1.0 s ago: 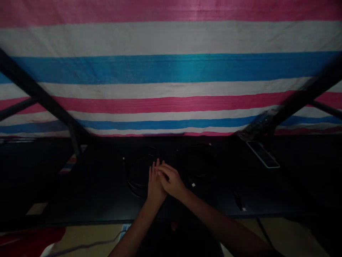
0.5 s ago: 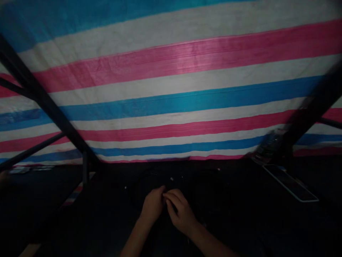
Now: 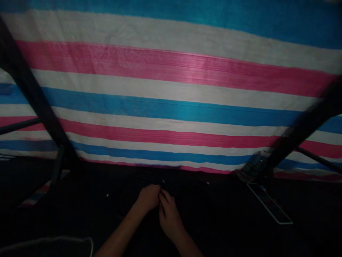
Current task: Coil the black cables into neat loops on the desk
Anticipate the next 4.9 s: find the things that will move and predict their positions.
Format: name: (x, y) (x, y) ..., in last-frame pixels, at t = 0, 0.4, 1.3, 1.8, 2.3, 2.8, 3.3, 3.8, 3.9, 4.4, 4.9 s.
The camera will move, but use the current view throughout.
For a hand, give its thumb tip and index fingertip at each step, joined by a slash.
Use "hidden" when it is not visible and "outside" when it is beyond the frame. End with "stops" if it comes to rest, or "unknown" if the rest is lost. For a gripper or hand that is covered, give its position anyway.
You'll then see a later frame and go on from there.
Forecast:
black cable with silver plugs: (136, 196) (136, 196) (136, 196) (137, 198) (143, 194) (164, 195) (162, 188) (168, 191) (170, 190) (166, 193) (165, 189)
left hand: (157, 195)/(159, 195) (163, 194)/(165, 195) (164, 190)/(162, 193) (164, 183)/(166, 184) (170, 191)/(171, 193) (177, 213)/(174, 207) (172, 196)/(177, 192) (172, 194)/(167, 201) (173, 195)/(168, 202) (175, 197)/(170, 202) (173, 195)/(169, 202)

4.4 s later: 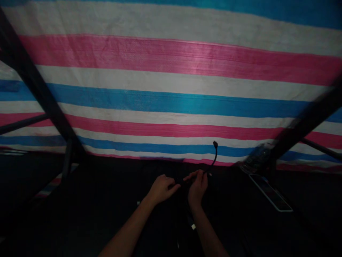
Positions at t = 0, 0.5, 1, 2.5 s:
black cable with silver plugs: (171, 181) (170, 178) (171, 179) (175, 175)
left hand: (179, 186)/(174, 189) (177, 184)/(174, 190) (178, 184)/(175, 174) (177, 181)/(177, 176)
right hand: (200, 170)/(195, 173) (187, 173)/(183, 177) (200, 174)/(195, 176) (179, 173)/(178, 168)

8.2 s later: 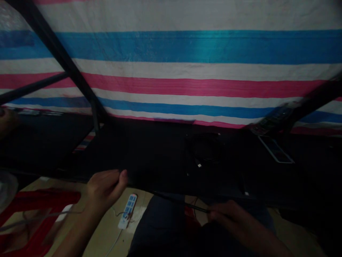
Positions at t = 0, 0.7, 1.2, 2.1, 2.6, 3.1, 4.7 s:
black cable with silver plugs: (168, 198) (182, 195) (170, 173) (171, 183) (186, 193) (162, 168) (208, 133)
left hand: (125, 173)/(116, 193) (177, 181)/(175, 195) (142, 163)/(133, 180) (144, 160)/(133, 183) (184, 182)/(174, 198) (131, 155)/(122, 173) (167, 172)/(164, 184)
right hand: (211, 212)/(209, 221) (192, 186)/(189, 199) (241, 200)/(241, 206) (237, 200)/(237, 210) (205, 194)/(209, 208) unknown

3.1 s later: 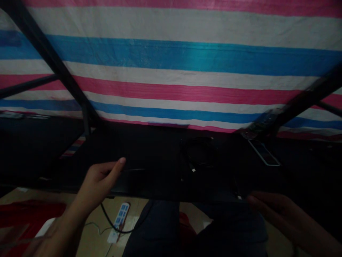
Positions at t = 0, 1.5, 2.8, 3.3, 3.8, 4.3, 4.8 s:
black cable with silver plugs: (155, 175) (201, 138) (169, 212) (169, 211) (197, 197) (197, 207) (218, 185)
left hand: (123, 161)/(113, 180) (160, 178)/(157, 191) (176, 186)/(184, 174) (182, 197)/(185, 183) (177, 193)/(176, 203) (191, 191)/(186, 201) (189, 202)/(188, 203)

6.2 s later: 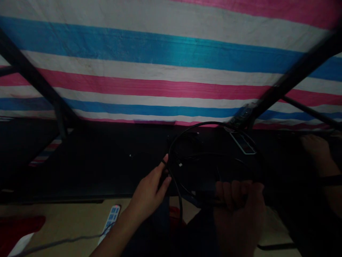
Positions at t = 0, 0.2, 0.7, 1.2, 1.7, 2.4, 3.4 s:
black cable with silver plugs: (203, 164) (197, 171) (188, 175) (180, 174) (192, 172) (181, 173) (180, 165)
left hand: (169, 179)/(167, 157) (155, 165)/(154, 150) (157, 166)/(147, 155) (162, 162)/(156, 158) (162, 172)/(155, 160) (161, 159)/(160, 170) (169, 158)/(164, 153)
right hand: (254, 177)/(245, 201) (246, 179)/(240, 204) (221, 179)/(212, 190) (189, 178)/(188, 179) (205, 171)/(204, 167) (195, 168)/(196, 163) (194, 157)/(196, 149)

